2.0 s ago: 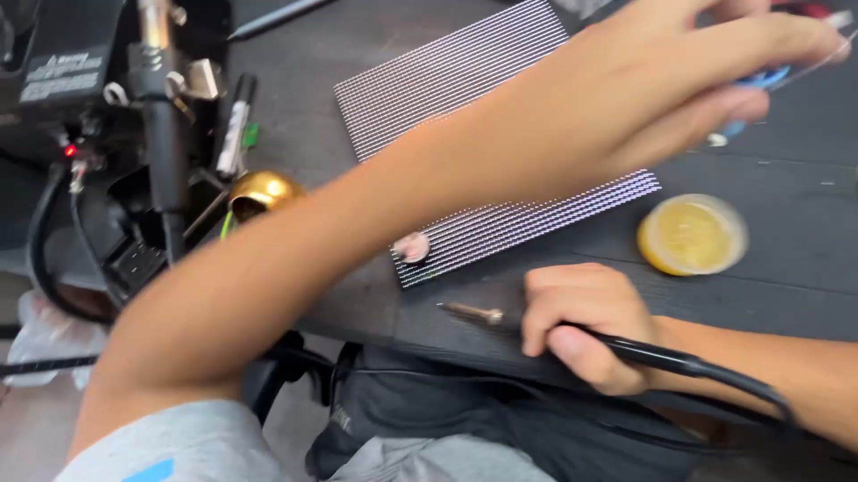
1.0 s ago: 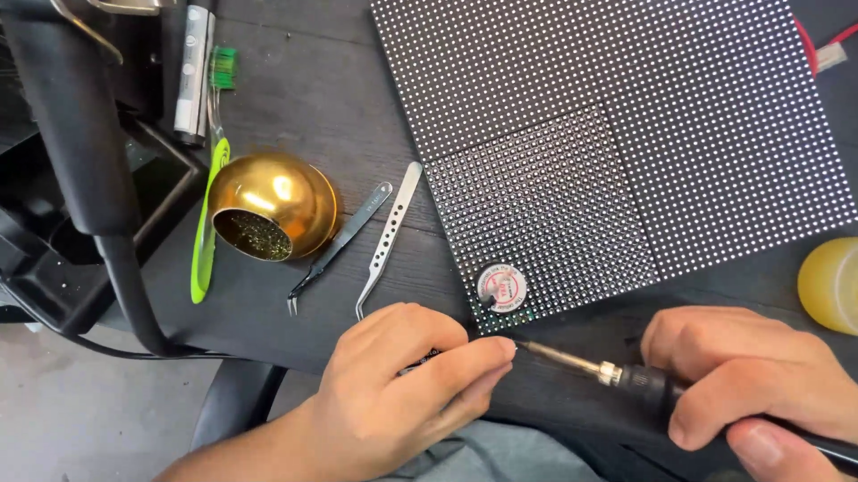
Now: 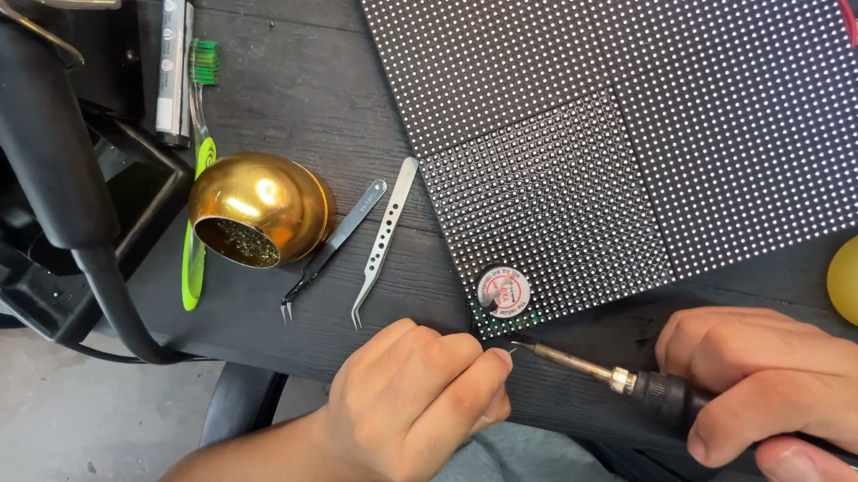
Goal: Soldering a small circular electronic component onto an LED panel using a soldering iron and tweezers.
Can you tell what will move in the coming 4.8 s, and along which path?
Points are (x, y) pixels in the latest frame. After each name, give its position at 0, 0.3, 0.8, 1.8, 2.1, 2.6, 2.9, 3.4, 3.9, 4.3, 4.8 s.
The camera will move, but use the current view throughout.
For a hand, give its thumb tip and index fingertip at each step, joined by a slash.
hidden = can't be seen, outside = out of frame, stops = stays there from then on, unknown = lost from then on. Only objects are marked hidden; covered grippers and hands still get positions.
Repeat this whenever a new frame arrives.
black soldering iron: (673, 396) (674, 396) (675, 396) (675, 400) (674, 402) (685, 414) (686, 414) (684, 412) (677, 402) (677, 395) (676, 394)
blue solder wire spool: hidden hidden hidden (354, 312) (338, 280) (321, 267) (313, 268) stops
silver perforated tweezers: (385, 241) (385, 241) (385, 241) (385, 241) (385, 241) (385, 241) (375, 253) (348, 283) (417, 412) (414, 381) (438, 365)
left hand: (492, 364)/(500, 358) (500, 368)/(502, 351) (498, 363)/(503, 352) (381, 307)/(362, 261) (370, 254)/(335, 262) (381, 280)/(357, 244) (367, 271)/(341, 276) (336, 325)/(303, 323) (486, 421)/(460, 391) (475, 404)/(481, 356) (507, 368)/(477, 350)
right hand: (778, 448)/(700, 456) (787, 452)/(702, 455) (786, 453)/(702, 455) (787, 460)/(702, 461) (787, 463)/(701, 458) (797, 474)/(709, 471) (795, 474)/(713, 476) (791, 471)/(711, 473) (785, 462)/(702, 461) (786, 454)/(700, 456) (784, 450)/(700, 453)

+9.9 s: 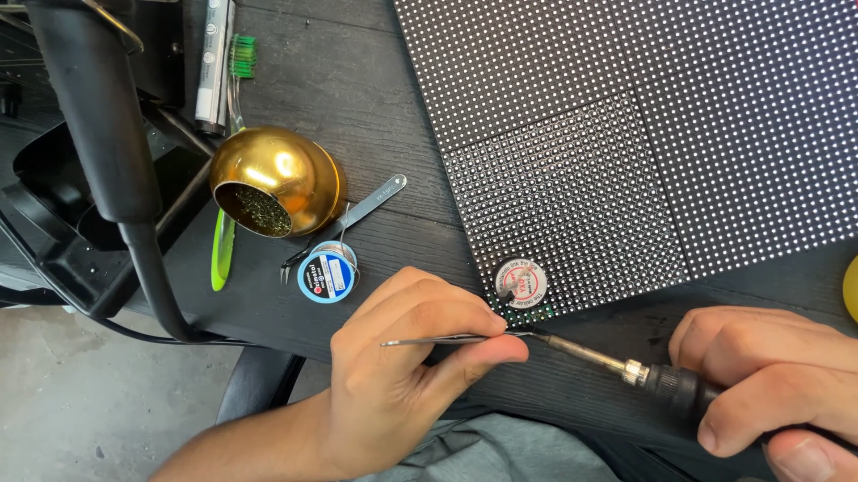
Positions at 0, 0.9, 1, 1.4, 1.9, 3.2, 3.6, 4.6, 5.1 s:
black soldering iron: (682, 388) (717, 421) (719, 423) (654, 419) outside (822, 402) (766, 349) (741, 318) (732, 315)
silver perforated tweezers: (456, 340) (441, 351) (426, 358) (35, 422) (104, 294) (425, 351) (428, 390) (456, 323) (455, 323)
left hand: (520, 351)/(495, 327) (508, 357)/(483, 341) (500, 371)/(473, 354) (85, 365)/(114, 348) (60, 290)/(141, 228) (490, 350)/(485, 322) (486, 433)/(543, 370) (511, 330)/(496, 302) (510, 325)/(494, 303)
right hand: (790, 442)/(708, 443) outside/(749, 474) outside/(757, 478) (673, 471)/(674, 441) outside/(87, 447) (761, 407)/(827, 430) (775, 414)/(753, 379) (720, 364)/(720, 352) (711, 363)/(709, 344)

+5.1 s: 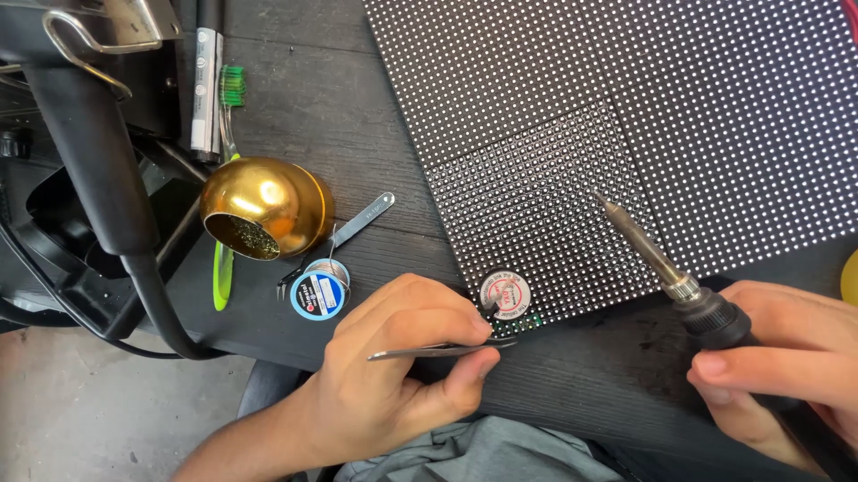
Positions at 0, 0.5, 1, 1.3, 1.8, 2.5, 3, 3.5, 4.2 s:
black soldering iron: (721, 329) (719, 326) (719, 323) (729, 335) (780, 341) (789, 434) (704, 426) (694, 415) (686, 407)
silver perforated tweezers: (440, 351) (445, 351) (444, 354) (439, 354) (438, 321) (443, 320) (444, 325) stops
small round component with red and white label: (505, 295) (505, 295) (505, 295) (517, 273) (510, 257) stops
left hand: (494, 351)/(475, 332) (498, 350)/(478, 334) (498, 358)/(483, 343) (492, 351)/(483, 333) (496, 321)/(482, 311) (496, 315)/(482, 304) stops
right hand: (702, 377)/(698, 360) (701, 372)/(691, 356) (705, 368)/(693, 352) (724, 401)/(709, 370) (789, 394)/(748, 379) (784, 454)/(769, 444) (703, 444)/(700, 432) (698, 428)/(693, 419) (697, 428)/(691, 415)

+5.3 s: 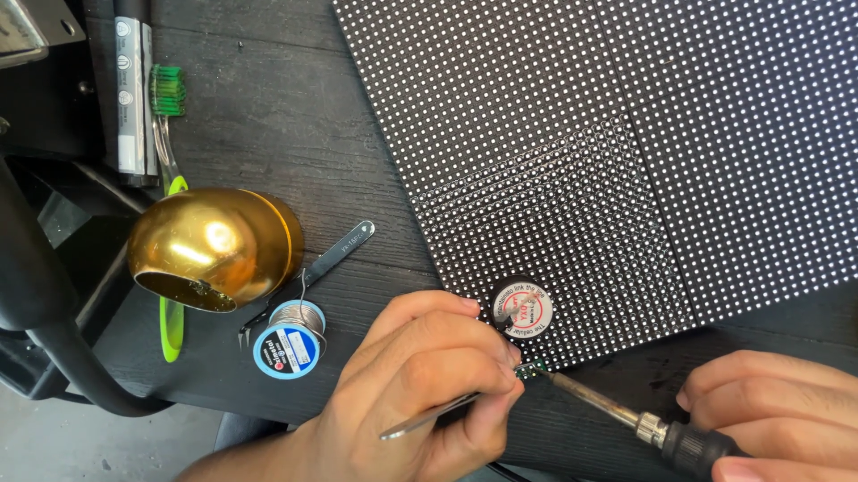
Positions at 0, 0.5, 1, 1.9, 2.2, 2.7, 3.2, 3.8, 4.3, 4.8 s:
black soldering iron: (704, 453) (705, 452) (705, 455) (715, 460) (716, 459) (723, 460) (713, 477) (713, 480) (704, 475) (705, 469)
left hand: (510, 382)/(502, 378) (508, 383)/(503, 378) (509, 380)/(502, 375) (508, 383)/(501, 375) (513, 380)/(501, 376) (513, 383)/(500, 377) (521, 389)/(503, 387) (528, 400)/(508, 393) (530, 392)/(506, 382) (516, 394)/(494, 386)

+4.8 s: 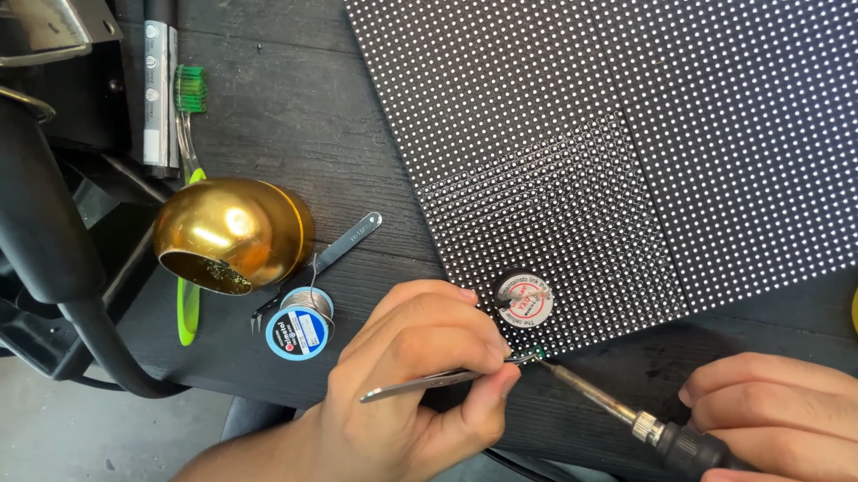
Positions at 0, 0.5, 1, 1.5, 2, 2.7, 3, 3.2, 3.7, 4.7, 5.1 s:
black soldering iron: (697, 453) (697, 453) (697, 457) (694, 455) (693, 455) (697, 461) (695, 457) (696, 461) (694, 456) (709, 470) outside
silver perforated tweezers: (438, 379) (444, 384) (449, 384) (450, 385) (450, 386) (450, 385) (451, 385) (450, 385) (449, 387) (413, 405) (377, 420)
left hand: (512, 367)/(491, 358) (511, 368)/(495, 365) (508, 368)/(493, 369) (512, 368)/(495, 366) (512, 368)/(495, 364) (515, 368)/(498, 364) (515, 368)/(498, 364) (515, 368)/(498, 364) (515, 367)/(498, 364) (490, 402)/(469, 373) outside/(387, 408)
right hand: outside/(698, 450) outside/(697, 450) outside/(699, 454) outside/(693, 448) outside/(696, 451) outside/(701, 453) outside/(696, 451) (698, 479)/(701, 455) outside/(694, 448) outside outside

